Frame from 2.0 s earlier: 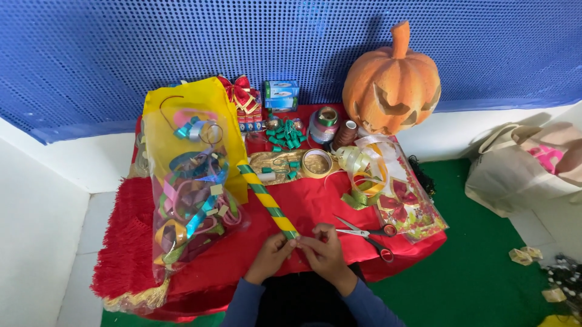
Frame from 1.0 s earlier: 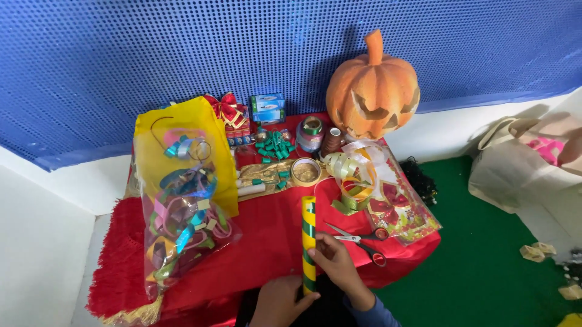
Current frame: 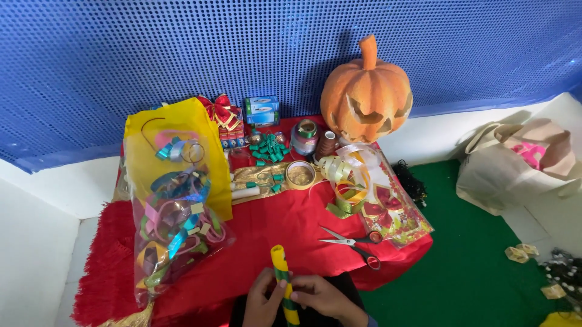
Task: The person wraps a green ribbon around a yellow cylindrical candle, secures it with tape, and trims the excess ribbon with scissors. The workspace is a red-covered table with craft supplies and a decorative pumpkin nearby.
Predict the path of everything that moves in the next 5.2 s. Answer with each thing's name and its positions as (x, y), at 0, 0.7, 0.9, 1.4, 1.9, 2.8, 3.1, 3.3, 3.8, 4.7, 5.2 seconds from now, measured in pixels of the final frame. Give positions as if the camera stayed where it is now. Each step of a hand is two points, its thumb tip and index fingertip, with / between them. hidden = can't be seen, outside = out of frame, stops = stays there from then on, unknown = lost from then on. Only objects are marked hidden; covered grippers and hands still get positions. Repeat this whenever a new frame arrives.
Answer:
yellow candle with green spiral stripe: (285, 284) (272, 287) (273, 287) (265, 287) (275, 283) (261, 287) (267, 283) (264, 284) (272, 287) (273, 289) (265, 289)
olive green ribbon strip: (342, 208) (342, 208) (340, 207) (361, 207) (326, 243) (300, 260) (303, 259) (303, 253) (308, 249) (306, 254) (305, 253)
curly orange ribbon: (356, 192) (356, 192) (356, 192) (354, 193) (348, 200) (344, 201) (342, 197) (346, 184) stops
left hand: (284, 280)/(291, 275) (274, 279)/(277, 277) (277, 279)/(277, 279) (266, 276)/(274, 273) (290, 282)/(284, 267) (275, 274)/(274, 260) (283, 265)/(281, 251) (283, 269)/(279, 252) (293, 281)/(289, 268) (292, 286)/(287, 289) (284, 279)/(286, 274)
right hand: (289, 294)/(281, 292) (341, 227)/(341, 217) (340, 217)/(344, 207) (379, 214)/(381, 215) (318, 266)/(320, 247) (324, 231)/(320, 226) (323, 231)/(322, 225) (346, 180)/(345, 176) (297, 279)/(291, 272) (336, 258)/(334, 260) (370, 261)/(361, 242)

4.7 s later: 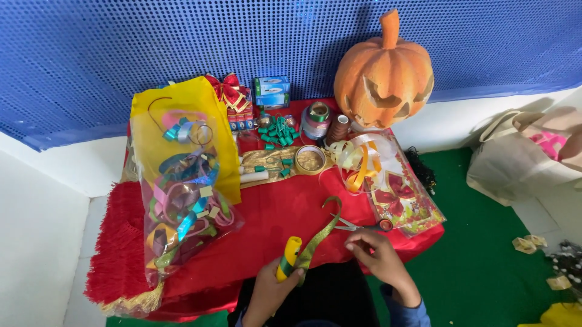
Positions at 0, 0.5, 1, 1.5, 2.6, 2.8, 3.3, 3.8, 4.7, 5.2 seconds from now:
yellow candle with green spiral stripe: (283, 272) (275, 273) (271, 273) (271, 273) (258, 272) (263, 274) (270, 275) (274, 276) (266, 274) (278, 274)
olive green ribbon strip: (316, 240) (316, 239) (314, 242) (315, 240) (280, 244) (280, 243) (283, 245) (285, 247) (282, 246) (291, 256)
scissors with red and black handles: (357, 229) (363, 230) (362, 231) (362, 243) (314, 298) (306, 296) (309, 290) (314, 286) (325, 284) (325, 292)
left hand: (302, 270)/(297, 273) (294, 263)/(295, 259) (289, 258)/(291, 257) (290, 257)/(292, 256) (277, 257)/(275, 258) (282, 261)/(280, 256) (290, 265)/(290, 259) (293, 266)/(293, 258) (284, 258)/(284, 258) (296, 269)/(296, 266)
right hand: (347, 245)/(345, 246) (381, 248)/(372, 229) (377, 249)/(375, 227) (371, 265)/(370, 245) outside/(311, 305) (312, 326)/(309, 301) outside/(308, 291) (316, 321)/(312, 292) (327, 319)/(324, 291) (333, 323)/(326, 302)

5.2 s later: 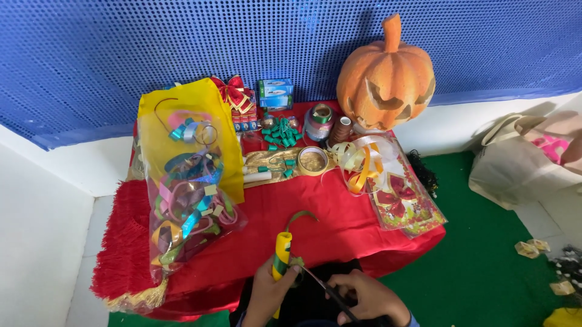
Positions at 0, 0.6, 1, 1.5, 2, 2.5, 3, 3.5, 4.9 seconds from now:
scissors with red and black handles: (326, 287) (327, 285) (328, 281) (325, 286) (324, 284) (324, 283) (323, 282) (325, 281) (330, 267)
right hand: (333, 320)/(327, 300) (346, 316)/(328, 301) (346, 310)/(329, 296) (336, 320)/(327, 300) (339, 315)/(327, 299) (342, 315)/(327, 300) (332, 317)/(327, 300) (347, 312)/(329, 300) (347, 300)/(329, 285)

